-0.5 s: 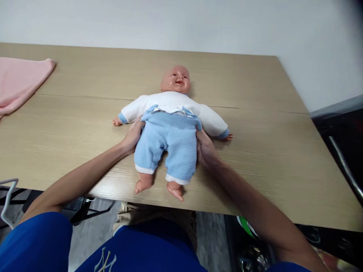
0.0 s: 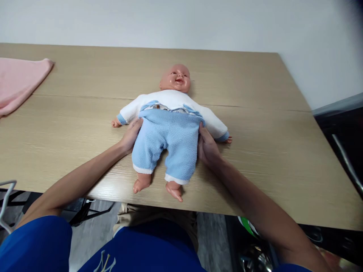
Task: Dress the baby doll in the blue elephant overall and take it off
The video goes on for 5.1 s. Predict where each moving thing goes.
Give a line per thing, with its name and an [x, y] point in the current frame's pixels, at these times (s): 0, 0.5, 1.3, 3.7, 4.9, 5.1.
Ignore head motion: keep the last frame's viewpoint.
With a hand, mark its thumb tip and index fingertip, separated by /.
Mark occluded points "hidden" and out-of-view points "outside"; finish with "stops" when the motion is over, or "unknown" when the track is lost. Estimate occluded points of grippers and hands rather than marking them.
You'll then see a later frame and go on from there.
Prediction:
baby doll in white sweater: [171, 114] [170, 122] [170, 125] [168, 118] [163, 121] [164, 122]
right hand: [201, 119]/[186, 120] [201, 122]/[188, 123] [194, 123]/[199, 127] [201, 119]/[194, 120] [189, 121]/[191, 123] [186, 118]/[189, 126]

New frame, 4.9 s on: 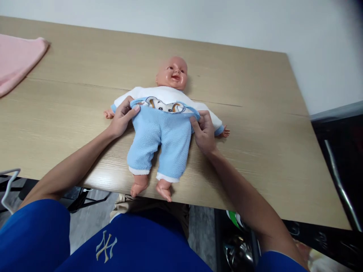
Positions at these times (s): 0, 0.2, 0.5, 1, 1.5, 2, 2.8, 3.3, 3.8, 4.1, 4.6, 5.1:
baby doll in white sweater: [165, 116] [165, 117] [163, 116] [163, 116] [163, 116] [163, 116] [163, 116] [163, 116] [167, 119] [163, 115] [158, 115] [160, 115]
right hand: [191, 117]/[193, 119] [189, 114]/[190, 122] [182, 109]/[186, 107] [176, 106]/[180, 112] [177, 111]/[182, 107] [175, 114]/[183, 108] [177, 111]/[183, 109] [177, 105]/[180, 98] [132, 104]/[122, 102] [133, 92]/[122, 83] [141, 104]/[141, 98] [151, 91]/[160, 95]

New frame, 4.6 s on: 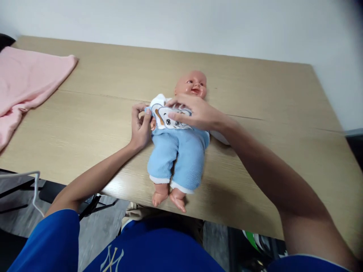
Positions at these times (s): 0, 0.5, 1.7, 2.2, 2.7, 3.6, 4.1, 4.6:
blue elephant overall: [178, 145] [179, 142] [179, 141] [177, 140] [178, 140] [177, 138] [174, 138] [177, 140]
right hand: [166, 118]/[163, 110] [177, 106]/[182, 108] [182, 106]/[188, 107] [186, 103]/[190, 105] [200, 115]/[202, 115] [216, 133]/[224, 117] [234, 135]/[248, 121] [207, 133]/[216, 121]

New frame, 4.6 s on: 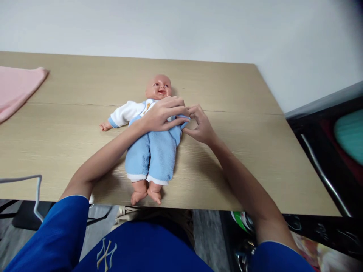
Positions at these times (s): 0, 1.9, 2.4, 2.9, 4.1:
left hand: [190, 122]/[187, 120] [172, 104]/[177, 97] [171, 106]/[174, 100] [163, 106]/[158, 102] [135, 119]/[132, 120]

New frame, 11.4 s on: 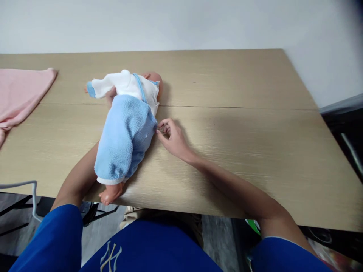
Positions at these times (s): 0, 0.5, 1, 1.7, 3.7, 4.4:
baby doll in white sweater: hidden [156, 118] [167, 131] [170, 128] [168, 128] [189, 174]
blue elephant overall: [127, 131] [152, 139] [165, 144] [168, 141] [167, 141] [193, 194]
right hand: [156, 131]/[159, 128] [197, 131]/[185, 124] [230, 115]/[196, 119] [213, 117]/[201, 122] [205, 121]/[200, 126] [236, 177]/[229, 172]

